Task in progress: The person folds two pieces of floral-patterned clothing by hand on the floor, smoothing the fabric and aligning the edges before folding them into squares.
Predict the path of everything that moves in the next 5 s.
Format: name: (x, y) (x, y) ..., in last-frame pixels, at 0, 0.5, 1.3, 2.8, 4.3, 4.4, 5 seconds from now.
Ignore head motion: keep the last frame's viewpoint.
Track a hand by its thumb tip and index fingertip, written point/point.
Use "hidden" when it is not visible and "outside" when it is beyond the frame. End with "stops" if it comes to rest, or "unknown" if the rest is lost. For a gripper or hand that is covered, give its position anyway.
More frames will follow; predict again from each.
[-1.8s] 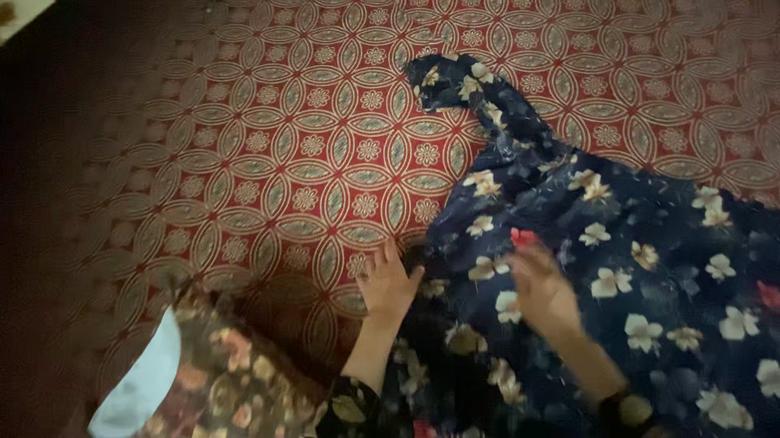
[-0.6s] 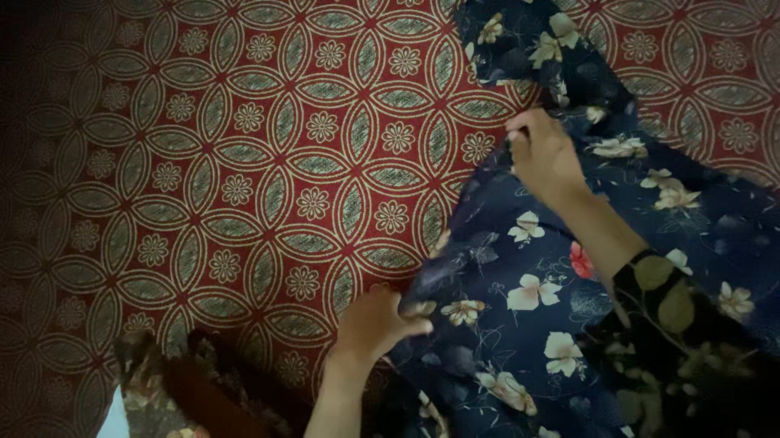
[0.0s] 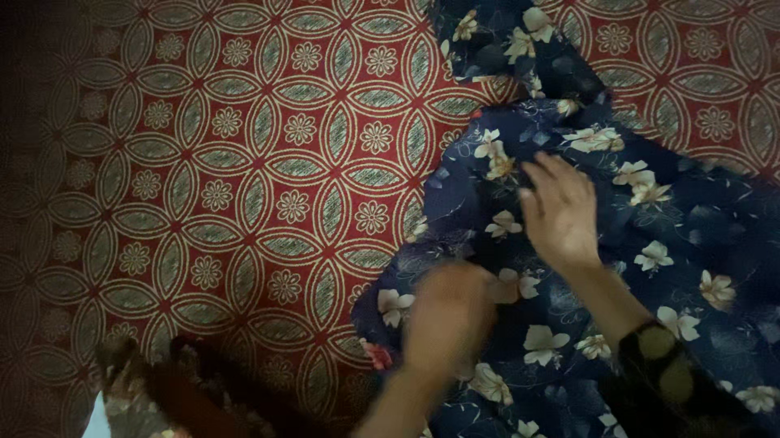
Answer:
navy blue floral dress: (670, 304) (670, 304) outside outside (745, 301) stops
left hand: (482, 297)/(483, 284) (512, 352)/(512, 317) outside/(338, 435) outside (541, 437)/outside (528, 398)/(522, 388) (529, 310)/(522, 273)
right hand: (530, 187)/(534, 164) (514, 161)/(533, 125) outside outside outside (610, 432)/(622, 408) outside

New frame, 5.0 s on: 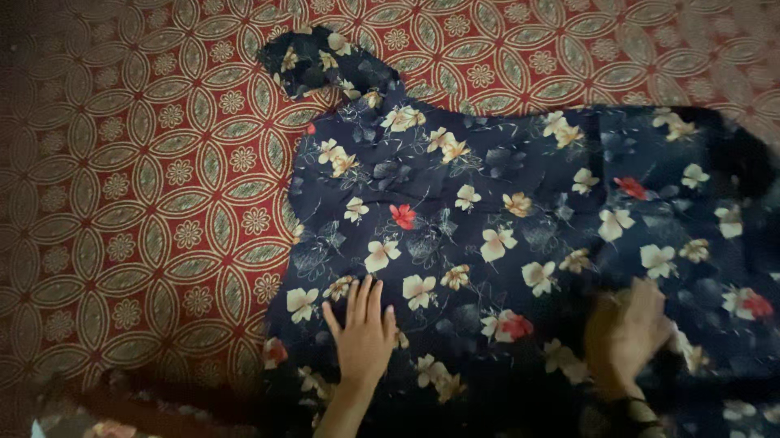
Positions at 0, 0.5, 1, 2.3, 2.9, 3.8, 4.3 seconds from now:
navy blue floral dress: (563, 255) (563, 255) (563, 255) (563, 255) (563, 255) (467, 269) (478, 280)
left hand: (391, 309)/(378, 280) (407, 199)/(389, 173) (504, 194)/(491, 164) (486, 297)/(483, 264) (482, 391)/(485, 343) outside outside
right hand: (603, 292)/(631, 276) (580, 221)/(608, 192) (500, 205)/(504, 175) (544, 313)/(563, 280) (559, 364)/(610, 340) outside outside

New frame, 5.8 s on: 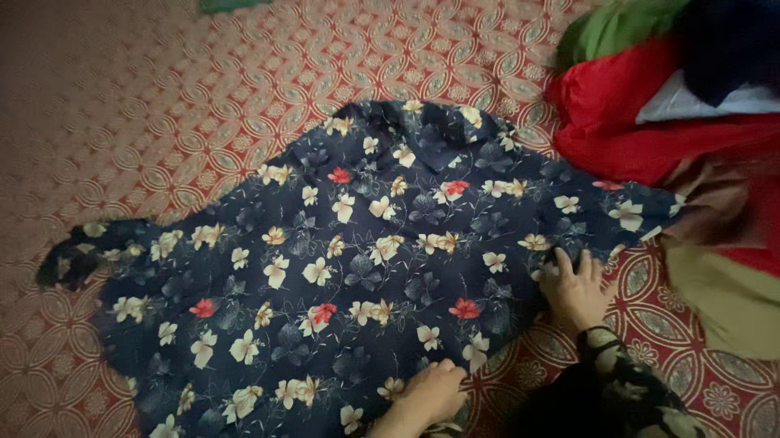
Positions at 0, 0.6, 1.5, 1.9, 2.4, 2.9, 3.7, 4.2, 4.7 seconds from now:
navy blue floral dress: (329, 255) (314, 240) (312, 186) (310, 188) (320, 222) (326, 219) (314, 174) (345, 189) (347, 190)
left hand: (466, 395)/(460, 381) (500, 353)/(492, 343) (461, 156)/(463, 160) (413, 106)/(418, 97) (358, 116)/(336, 76) (365, 89)/(369, 86) (365, 78)/(356, 62) (496, 143)/(499, 143) (496, 147)/(502, 132)
right hand: (540, 275)/(562, 248) (512, 222)/(516, 220) (481, 68)/(474, 71) (491, 26)/(488, 20) (454, 87)/(453, 79) (415, 84)/(414, 61) (514, 96)/(516, 92) (518, 140)/(528, 138) (535, 121)/(543, 130)

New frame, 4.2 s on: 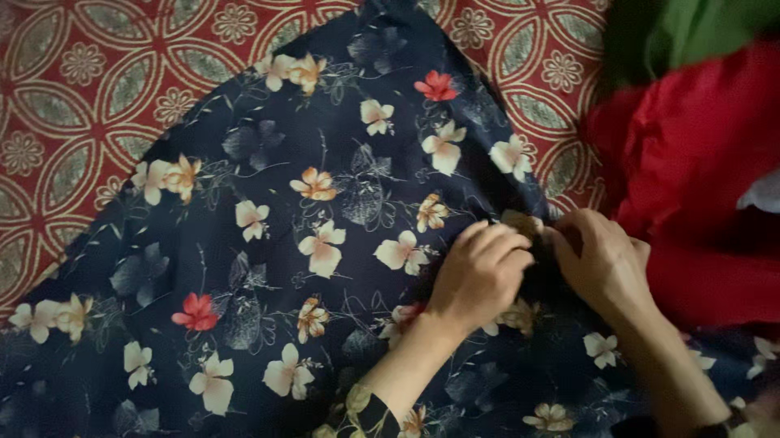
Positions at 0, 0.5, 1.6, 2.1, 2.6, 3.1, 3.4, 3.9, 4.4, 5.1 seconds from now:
navy blue floral dress: (256, 371) (261, 365) (247, 355) (206, 402) outside outside outside outside outside (216, 383)
left hand: (523, 261)/(527, 256) (516, 254)/(528, 229) (496, 163)/(479, 138) (527, 279)/(537, 235) outside outside outside outside outside outside
right hand: (548, 232)/(563, 225) (576, 198)/(580, 202) (650, 329)/(641, 307) (697, 310)/(703, 262) (648, 396)/(644, 383) outside outside outside outside outside

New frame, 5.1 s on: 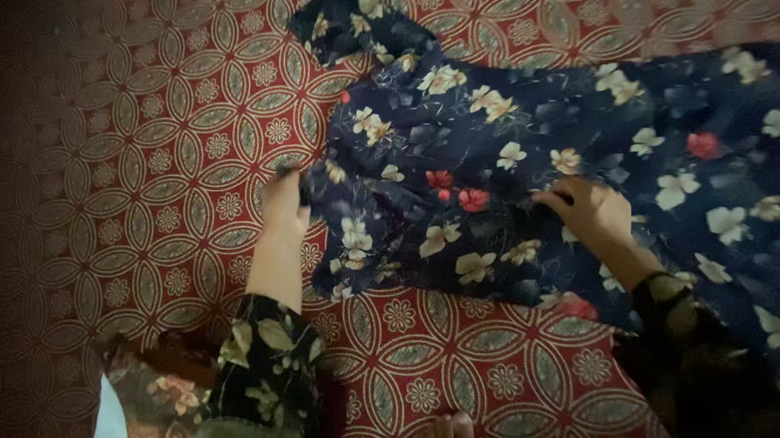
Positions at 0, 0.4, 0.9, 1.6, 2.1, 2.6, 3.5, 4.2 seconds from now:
navy blue floral dress: (603, 189) (585, 186) (584, 191) (604, 185) (644, 200) (644, 200) (589, 219) (622, 197)
left hand: (296, 168)/(298, 160) (342, 225)/(331, 224) (343, 208)/(336, 202) (344, 234)/(324, 223) (460, 261)/(459, 242) (485, 290)/(478, 255) outside outside
right hand: (536, 198)/(556, 198) (539, 193)/(558, 188) (551, 194)/(564, 191) (580, 200)/(606, 202) (544, 264)/(550, 246) (696, 311)/(731, 281) outside outside

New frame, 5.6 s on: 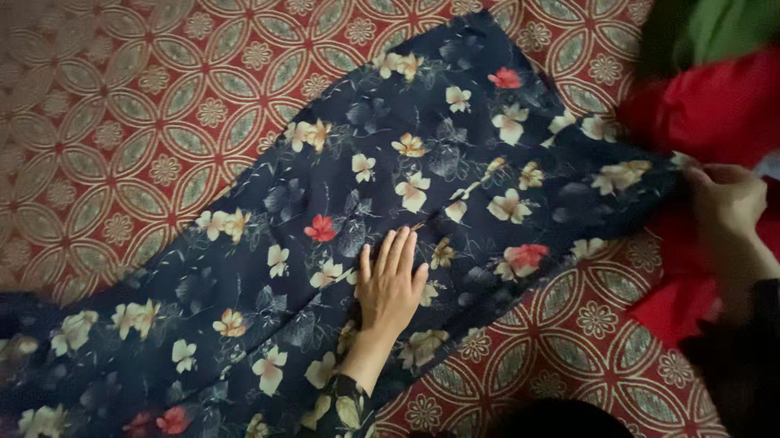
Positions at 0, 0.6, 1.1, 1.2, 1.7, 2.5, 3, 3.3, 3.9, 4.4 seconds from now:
navy blue floral dress: (286, 316) (286, 316) (286, 316) (286, 316) (286, 316) (286, 316) (286, 316) outside (247, 414) (254, 402)
left hand: (426, 265)/(411, 232) (478, 336)/(472, 293) (478, 336)/(476, 296) (461, 326)/(458, 294) (283, 353)/(283, 345) (245, 407)/(236, 396) outside outside outside outside
right hand: (686, 168)/(703, 169) (516, 244)/(521, 202) (551, 175)/(581, 143) (499, 197)/(509, 173) (338, 311)/(323, 290) (302, 342)/(297, 326) outside outside outside outside

